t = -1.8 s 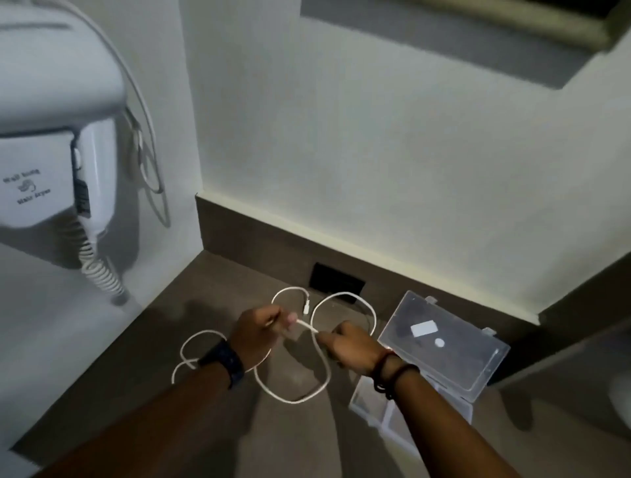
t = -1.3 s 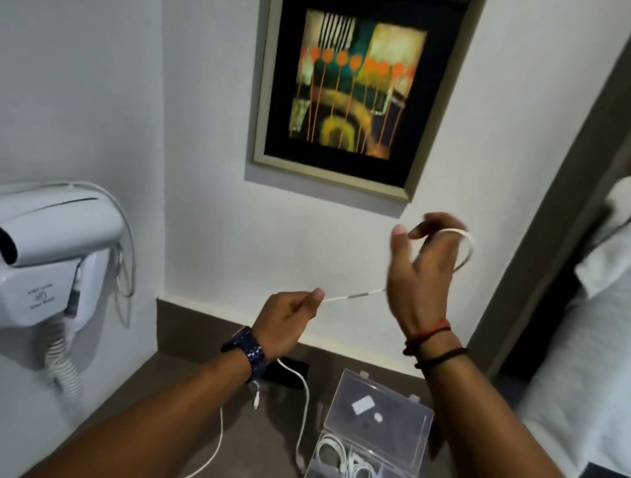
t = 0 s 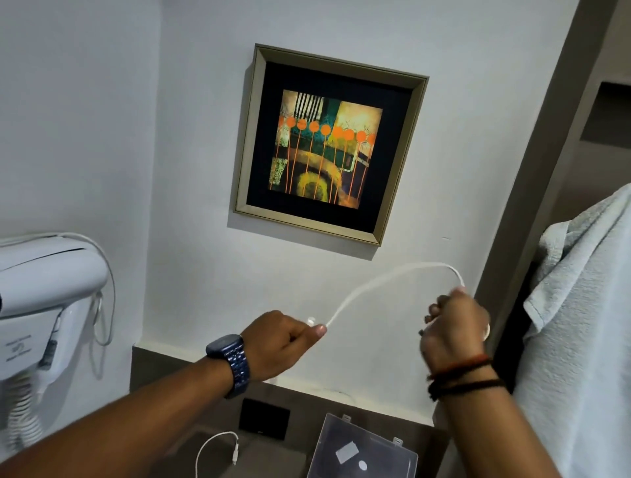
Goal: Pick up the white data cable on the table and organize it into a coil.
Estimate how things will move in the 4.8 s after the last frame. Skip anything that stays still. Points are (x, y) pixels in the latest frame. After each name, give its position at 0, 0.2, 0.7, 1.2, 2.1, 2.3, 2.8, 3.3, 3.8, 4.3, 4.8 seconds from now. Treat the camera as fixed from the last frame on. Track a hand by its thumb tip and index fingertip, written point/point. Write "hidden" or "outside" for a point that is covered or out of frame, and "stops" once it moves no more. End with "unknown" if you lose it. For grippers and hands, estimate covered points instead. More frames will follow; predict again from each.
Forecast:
white data cable: (394, 273) (372, 304) (284, 370) (425, 335) (359, 277) (389, 272) (407, 271) (377, 301) (381, 314) (361, 328) (349, 326)
left hand: (323, 327)/(284, 347) (300, 308)/(267, 337) (319, 294)/(303, 314) (291, 280)/(269, 310) (342, 240)/(335, 285) (363, 273)/(368, 294) (363, 308)/(379, 306) (358, 287)/(372, 286) (364, 308)/(370, 303) (347, 324)/(355, 322) (335, 323)/(342, 324)
right hand: (449, 292)/(449, 297) (428, 289)/(431, 295) (300, 320)/(336, 340) (375, 333)/(402, 373) (368, 245)/(367, 297) (419, 218)/(408, 253) (394, 266)/(370, 278) (421, 255)/(376, 317) (433, 282)/(382, 308) (380, 344)/(384, 314) (359, 344)/(362, 347)

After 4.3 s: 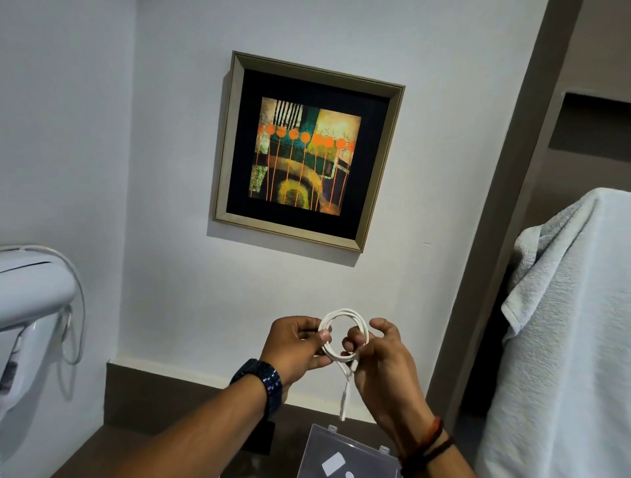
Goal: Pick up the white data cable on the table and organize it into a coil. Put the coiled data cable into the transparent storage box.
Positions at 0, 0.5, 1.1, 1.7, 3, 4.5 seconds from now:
white data cable: (344, 336) (332, 335) (340, 340) (336, 346) (338, 401) outside
left hand: (328, 333)/(335, 331) (316, 333)/(323, 333) (320, 337)/(328, 338) (316, 342)/(324, 343) (321, 391)/(328, 391) outside
right hand: (361, 353)/(365, 322) (340, 354)/(344, 356) (359, 350)/(365, 351) (353, 357)/(349, 348) (344, 413)/(348, 395) outside

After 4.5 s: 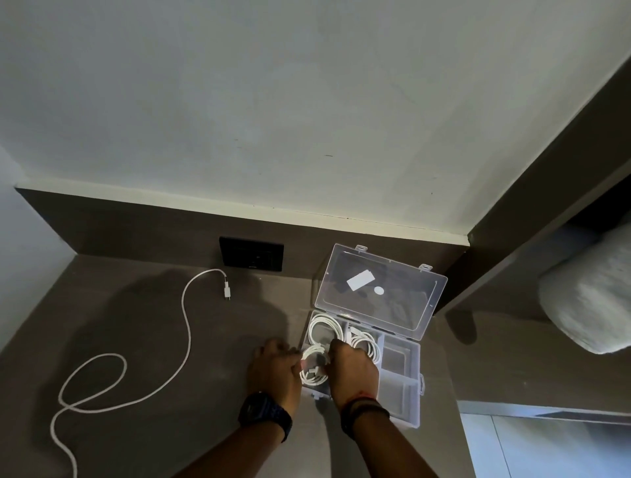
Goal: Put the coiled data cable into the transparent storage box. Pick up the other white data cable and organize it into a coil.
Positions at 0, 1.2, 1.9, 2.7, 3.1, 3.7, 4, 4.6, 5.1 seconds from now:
white data cable: (123, 399) (123, 399) (123, 399) (169, 346) (111, 417) hidden hidden hidden hidden
left hand: (297, 360)/(298, 356) (302, 367)/(298, 360) (219, 298)/(206, 296) (163, 271)/(167, 282) (193, 210)/(188, 277) unknown
right hand: (328, 358)/(327, 354) (339, 363)/(333, 361) (281, 311)/(285, 322) (215, 267)/(211, 284) unknown

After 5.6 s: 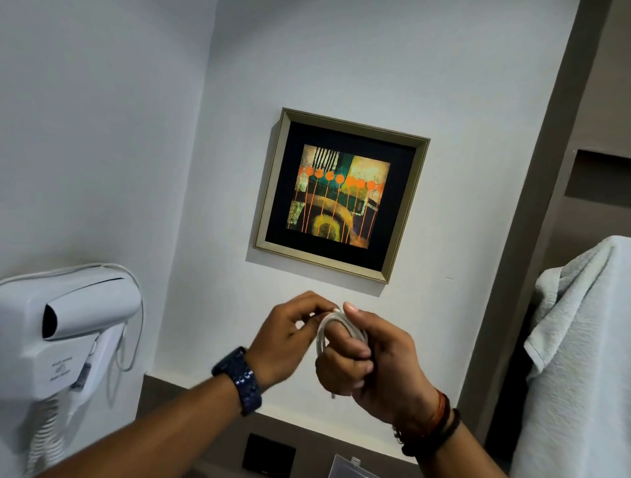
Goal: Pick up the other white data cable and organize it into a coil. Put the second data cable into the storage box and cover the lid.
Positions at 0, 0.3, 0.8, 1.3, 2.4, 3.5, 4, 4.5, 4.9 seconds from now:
white data cable: (341, 335) (358, 332) (361, 342) (361, 361) (381, 444) outside outside outside outside
left hand: (329, 313)/(342, 315) (340, 320)/(357, 316) (343, 341)/(326, 326) (340, 354)/(323, 342) (366, 465)/(366, 423) outside outside outside outside
right hand: (340, 306)/(361, 348) (367, 304)/(387, 347) (371, 316)/(380, 356) (378, 345)/(358, 353) (392, 432)/(380, 426) outside outside outside outside

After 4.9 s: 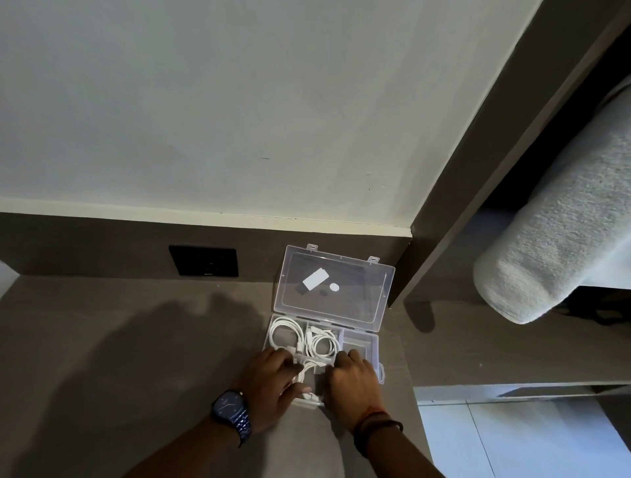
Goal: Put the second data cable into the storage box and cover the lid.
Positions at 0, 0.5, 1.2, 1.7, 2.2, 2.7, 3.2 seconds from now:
transparent storage box with hinged lid: (328, 325) (328, 325) (328, 325) (318, 333) (321, 371) (316, 373) (316, 367)
left hand: (307, 391)/(302, 377) (288, 386)/(288, 384) (277, 377)/(288, 366) (296, 275)/(295, 255) (292, 454)/(297, 364) (285, 412)/(285, 391) (281, 413)/(282, 399)
right hand: (330, 414)/(337, 401) (332, 388)/(335, 382) (346, 325)/(348, 317) (362, 292)/(366, 272) (371, 383)/(358, 354) (354, 418)/(347, 392) (347, 427)/(347, 394)

